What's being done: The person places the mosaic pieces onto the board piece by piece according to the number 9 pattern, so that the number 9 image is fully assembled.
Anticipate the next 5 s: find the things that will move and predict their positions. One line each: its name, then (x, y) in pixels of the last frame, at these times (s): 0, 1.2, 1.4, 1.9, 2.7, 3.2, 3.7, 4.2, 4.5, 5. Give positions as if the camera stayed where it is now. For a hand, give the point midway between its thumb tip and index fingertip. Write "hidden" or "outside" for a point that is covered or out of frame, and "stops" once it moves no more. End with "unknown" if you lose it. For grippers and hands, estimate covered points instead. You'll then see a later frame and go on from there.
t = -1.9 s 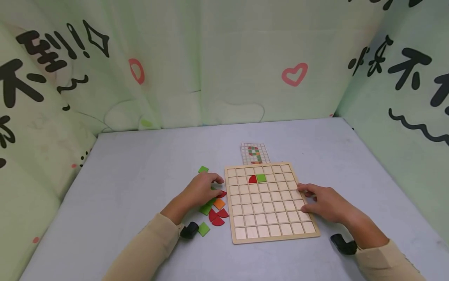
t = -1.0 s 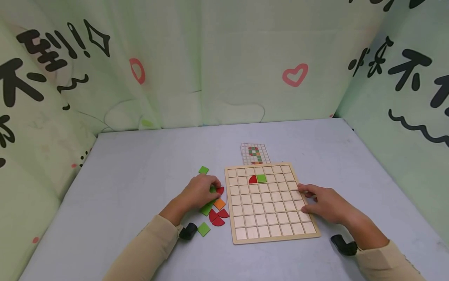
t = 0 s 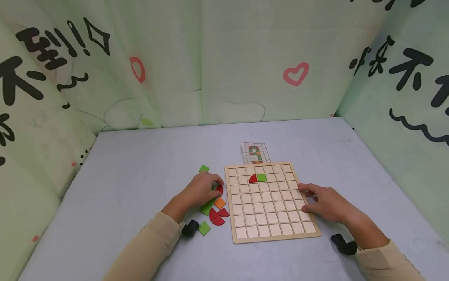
red quarter-circle mosaic piece: (220, 189) (222, 189) (222, 190) (223, 190) (234, 183) (248, 178) (257, 176) (263, 175) (267, 175) (271, 177)
left hand: (229, 189) (228, 188) (228, 188) (229, 188) (239, 182) (253, 177) (262, 175) (267, 174) (270, 174) (274, 176)

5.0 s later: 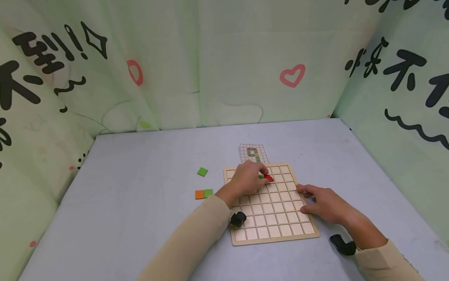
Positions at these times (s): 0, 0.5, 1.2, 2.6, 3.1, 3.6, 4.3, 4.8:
left hand: (273, 177) (274, 177) (273, 177) (274, 177) (269, 175) (257, 172) (240, 175) (230, 178)

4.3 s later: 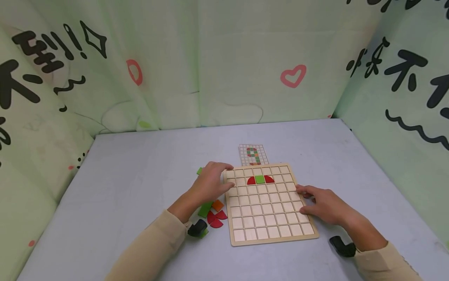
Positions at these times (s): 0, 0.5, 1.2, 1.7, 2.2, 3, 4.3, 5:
orange square mosaic piece: (199, 194) (199, 194) (199, 194) (199, 194) (199, 194) (200, 193) (221, 184) (238, 181)
left hand: (240, 175) (230, 178) (212, 185) (208, 189) (206, 191) (204, 192) (227, 183) (243, 180)

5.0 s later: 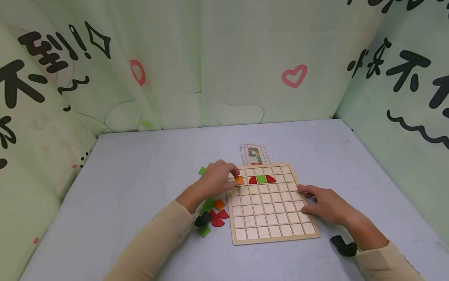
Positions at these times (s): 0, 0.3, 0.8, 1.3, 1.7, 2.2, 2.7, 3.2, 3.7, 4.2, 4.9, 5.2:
orange square mosaic piece: (239, 180) (246, 179) (255, 182) (262, 185) (267, 185) (270, 188) (272, 187) stops
left hand: (244, 180) (251, 178) (260, 181) (267, 183) (272, 184) (276, 186) stops

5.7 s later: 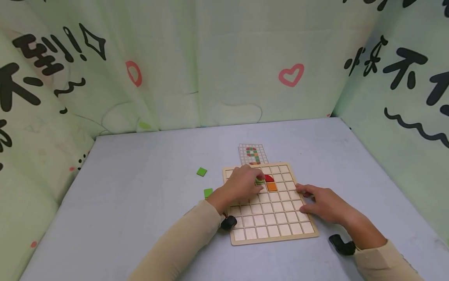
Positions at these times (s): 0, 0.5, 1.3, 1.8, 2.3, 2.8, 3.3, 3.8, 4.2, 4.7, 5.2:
left hand: (268, 182) (263, 180) (245, 173) (233, 172) (221, 172) (212, 171) (211, 171) (211, 172) (211, 173) (212, 173) (216, 171)

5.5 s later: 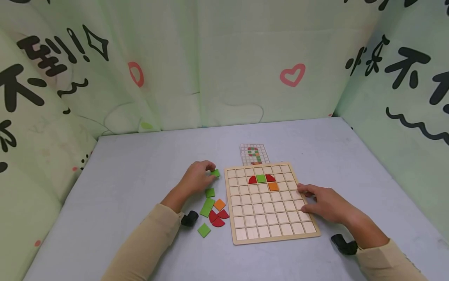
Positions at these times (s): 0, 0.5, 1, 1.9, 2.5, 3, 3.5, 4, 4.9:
green square mosaic piece: (215, 173) (224, 175) (229, 177) (239, 181) (245, 184) (248, 187) (251, 187) stops
left hand: (222, 172) (230, 175) (236, 176) (246, 180) (251, 183) (254, 184) (256, 186) (257, 186) (260, 186)

